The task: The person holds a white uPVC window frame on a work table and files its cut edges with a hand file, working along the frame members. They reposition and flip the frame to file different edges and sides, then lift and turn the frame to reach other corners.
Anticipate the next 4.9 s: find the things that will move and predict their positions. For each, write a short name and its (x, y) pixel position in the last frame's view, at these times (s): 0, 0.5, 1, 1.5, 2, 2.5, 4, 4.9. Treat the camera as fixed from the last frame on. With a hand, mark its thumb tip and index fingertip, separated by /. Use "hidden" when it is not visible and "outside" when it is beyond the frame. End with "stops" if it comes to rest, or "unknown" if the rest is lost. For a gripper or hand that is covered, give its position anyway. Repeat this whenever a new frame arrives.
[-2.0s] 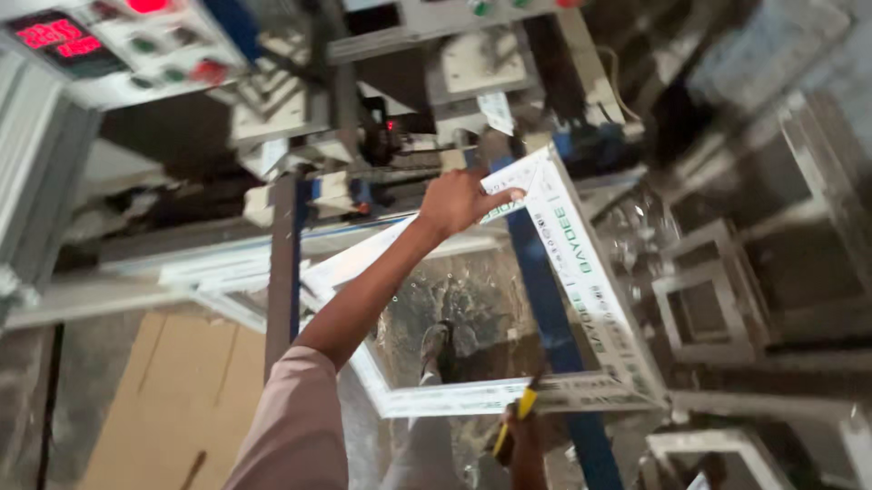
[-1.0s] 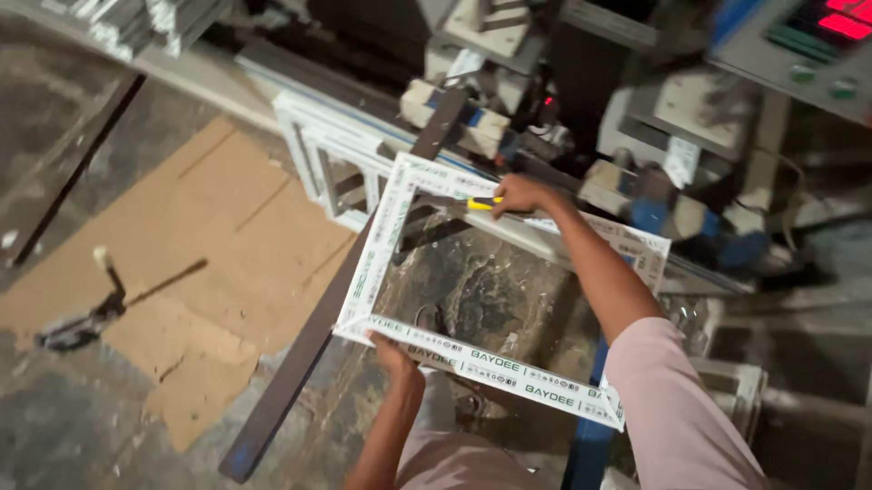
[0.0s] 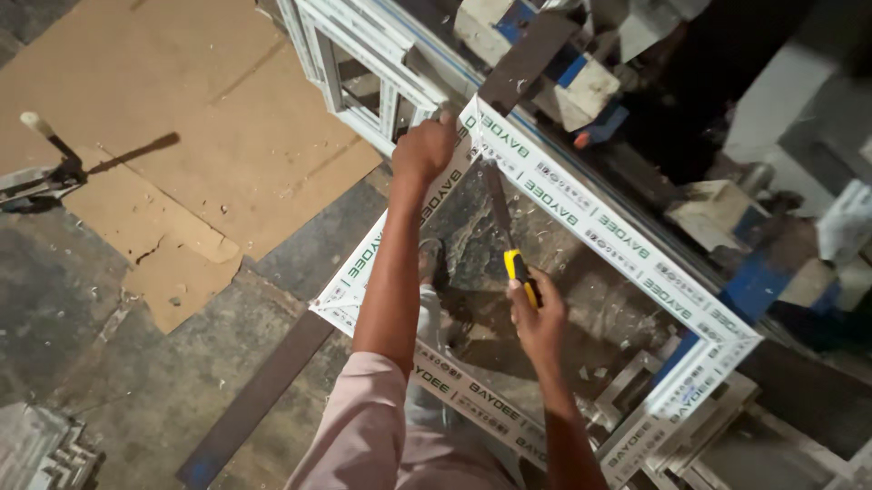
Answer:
white uPVC window frame with green lettering: (534, 310) (529, 313) (529, 313) (529, 316) (520, 323) stops
hand file with yellow and black handle: (511, 245) (508, 245) (500, 248) (496, 246) (507, 252) (508, 254) (497, 232) (495, 223)
left hand: (450, 112)/(445, 128) (445, 129)/(442, 137) (447, 129)/(443, 135) (444, 142)/(444, 151) (447, 142)/(441, 158) (443, 129)/(438, 150) (445, 147)/(441, 158) (446, 132)/(442, 148)
right hand: (514, 283)/(518, 270) (511, 286)/(523, 259) (500, 285)/(513, 259) (493, 284)/(507, 257) (505, 293)/(522, 266) (510, 296)/(523, 269) (494, 280)/(518, 258) (492, 277)/(504, 252)

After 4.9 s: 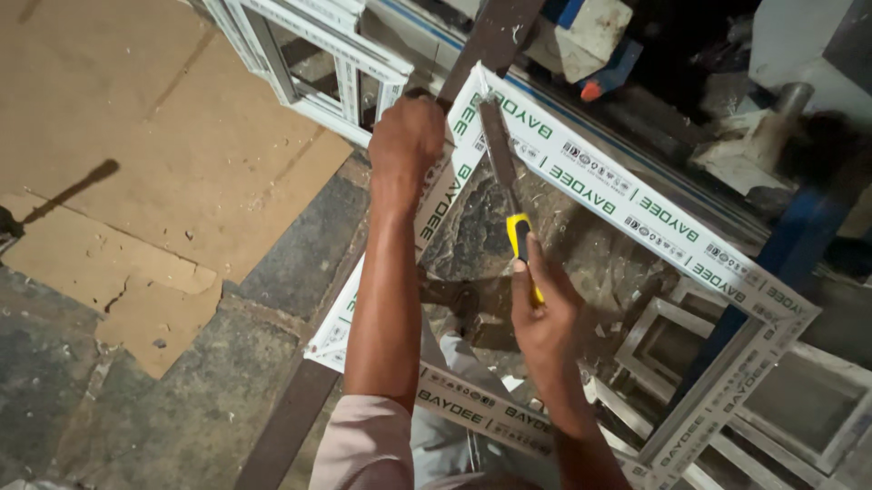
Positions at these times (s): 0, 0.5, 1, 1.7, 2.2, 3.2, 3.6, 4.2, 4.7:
hand file with yellow and black handle: (514, 208) (518, 201) (511, 207) (515, 201) (510, 200) (511, 201) (517, 180) (601, 402) (622, 379)
left hand: (431, 105)/(427, 125) (426, 109)/(421, 132) (428, 118)/(424, 132) (427, 112)/(425, 125) (426, 110)/(423, 127) (427, 117)/(426, 125) (424, 81)/(410, 104) (454, 84)/(444, 64) (411, 111)/(402, 91)
right hand: (521, 272)/(531, 242) (524, 269)/(535, 235) (518, 260)/(528, 227) (527, 261)/(538, 226) (522, 262)/(533, 226) (515, 245)/(531, 212) (531, 233)/(520, 225) (576, 421)/(608, 425) (606, 400)/(628, 406)

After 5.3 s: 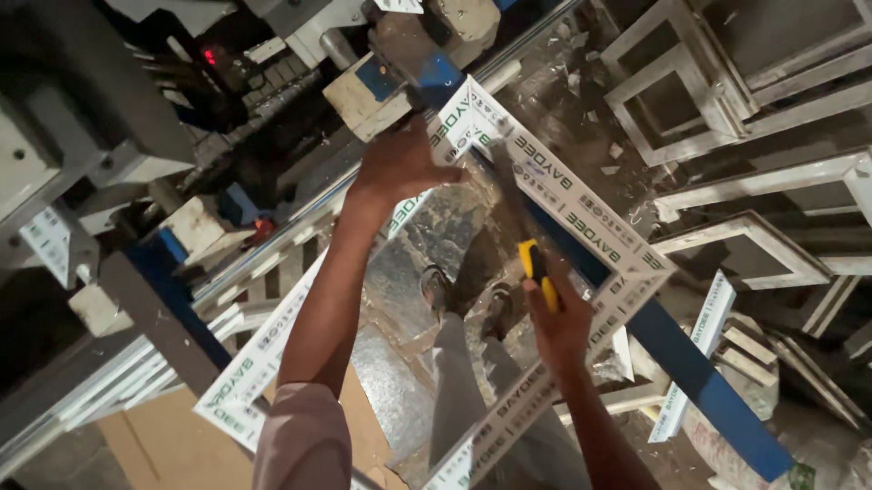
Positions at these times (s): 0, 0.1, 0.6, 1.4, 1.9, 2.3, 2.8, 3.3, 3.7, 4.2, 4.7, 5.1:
white uPVC window frame with green lettering: (443, 313) (441, 311) (442, 311) (438, 312) (441, 312) (439, 309) (443, 309) (448, 298) (465, 322) (452, 292) (415, 324) (421, 331)
hand file with yellow and black handle: (525, 238) (515, 237) (508, 236) (492, 239) (490, 236) (488, 232) (485, 231) (480, 220) (547, 250) (638, 295) (619, 251) (516, 248)
left hand: (459, 181)/(411, 105) (463, 177)/(434, 114) (456, 179)/(455, 122) (460, 179)/(448, 155) (456, 183)/(444, 158) (454, 181)/(442, 149) (457, 170)/(428, 139) (452, 163)/(429, 137) (517, 214)/(497, 178) (585, 244)/(567, 205) (474, 175)/(435, 162) (451, 189)/(413, 177)
right hand: (529, 285)/(547, 257) (518, 282)/(537, 253) (508, 285)/(527, 257) (487, 284)/(503, 256) (485, 281)/(499, 255) (487, 278)/(505, 251) (480, 272)/(499, 246) (476, 262)/(496, 235) (549, 304)/(562, 276) (619, 330)/(617, 329) (602, 299)/(611, 274) (520, 293)/(533, 267)

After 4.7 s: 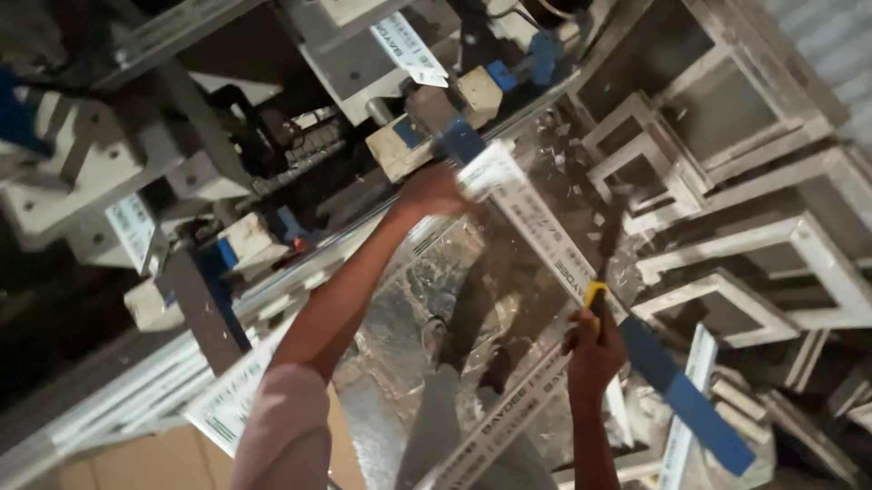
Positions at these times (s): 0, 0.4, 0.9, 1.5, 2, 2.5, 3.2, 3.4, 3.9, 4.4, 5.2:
white uPVC window frame with green lettering: (425, 340) (430, 346) (437, 333) (445, 334) (439, 339) (453, 377) (457, 316) (457, 311) (467, 313) (468, 313) (470, 332)
hand file with yellow and black handle: (599, 279) (514, 275) (500, 276) (494, 274) (491, 278) (505, 224) (502, 278) (503, 269) (499, 270) (503, 270) (495, 212)
left hand: (481, 213)/(448, 204) (461, 225)/(429, 217) (461, 223)/(436, 213) (463, 226)/(440, 217) (467, 231)/(445, 222) (493, 280)/(479, 239) (478, 209)/(460, 181) (480, 209)/(466, 188) (476, 219)/(456, 199) (474, 218)/(457, 200) (493, 246)/(463, 207)
right hand: (588, 320)/(595, 300) (518, 312)/(529, 292) (508, 311)/(515, 291) (500, 308)/(513, 291) (491, 308)/(510, 292) (519, 230)/(531, 213) (504, 318)/(519, 298) (506, 305)/(518, 286) (502, 307)/(514, 287) (505, 307)/(517, 288) (510, 234)/(510, 229)

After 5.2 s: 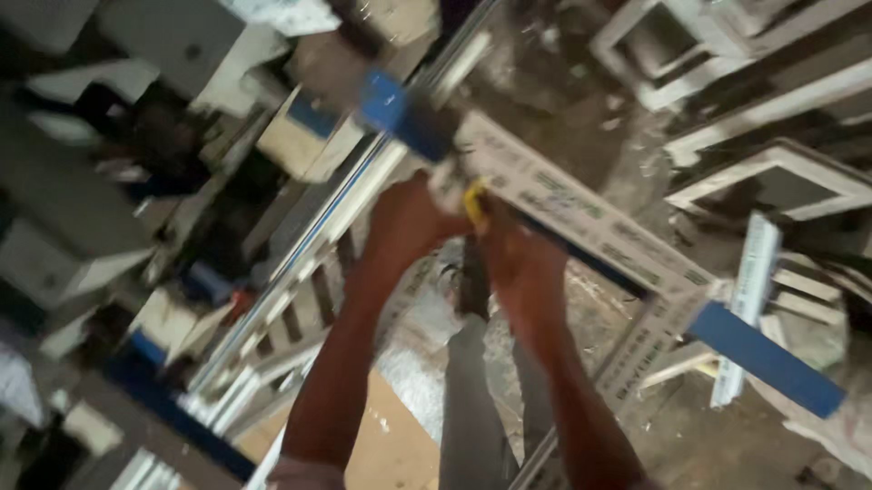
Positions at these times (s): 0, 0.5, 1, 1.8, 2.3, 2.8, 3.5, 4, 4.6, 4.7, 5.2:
white uPVC window frame with green lettering: (477, 354) (475, 348) (471, 351) (461, 339) (459, 336) (462, 342) (463, 350) (464, 346) (463, 361) (462, 356) (466, 348)
hand file with yellow and black handle: (469, 188) (517, 257) (514, 256) (480, 229) (471, 214) (480, 219) (511, 190) (594, 281) (551, 227) (523, 209) (503, 220)
left hand: (481, 228)/(427, 178) (456, 215)/(421, 193) (462, 209)/(421, 186) (440, 191)/(406, 166) (432, 190)/(406, 172) (448, 199)/(419, 169) (449, 195)/(421, 175) (475, 277)/(430, 253) (463, 275)/(408, 244) (445, 204)/(369, 156) (465, 182)/(397, 131)
right hand: (498, 219)/(498, 205) (532, 307)/(543, 277) (520, 304)/(534, 270) (484, 268)/(500, 233) (479, 257)/(495, 222) (486, 270)/(486, 241) (539, 215)/(522, 236) (604, 338)/(592, 335) (582, 265)/(568, 227) (553, 251)/(542, 216) (516, 275)/(522, 237)

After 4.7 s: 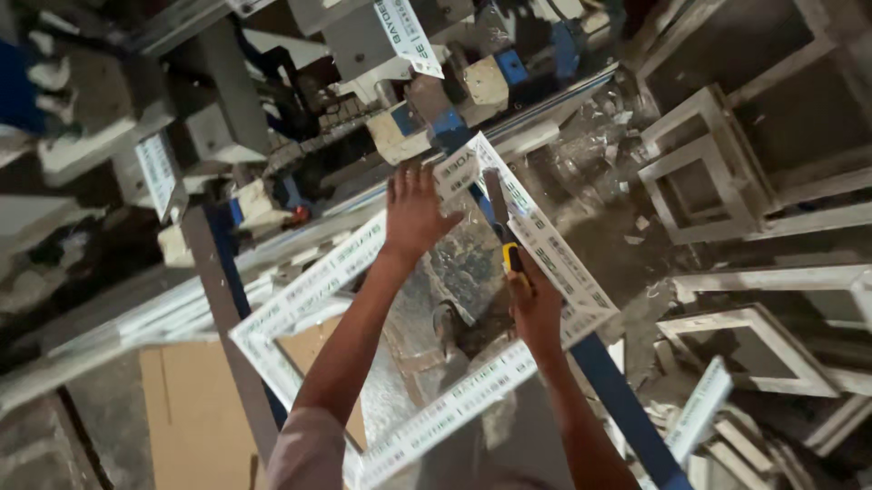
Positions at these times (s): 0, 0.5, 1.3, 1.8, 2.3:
hand file with yellow and black handle: (507, 240) (490, 240) (489, 234) (483, 233) (500, 228)
left hand: (459, 215)/(427, 163) (480, 209)/(452, 159) (476, 199)/(450, 158) (470, 195)/(451, 155) (475, 184)/(461, 149)
right hand: (514, 274)/(518, 252) (482, 277)/(497, 256) (478, 279)/(485, 262) (480, 256)/(486, 243) (492, 262)/(508, 242)

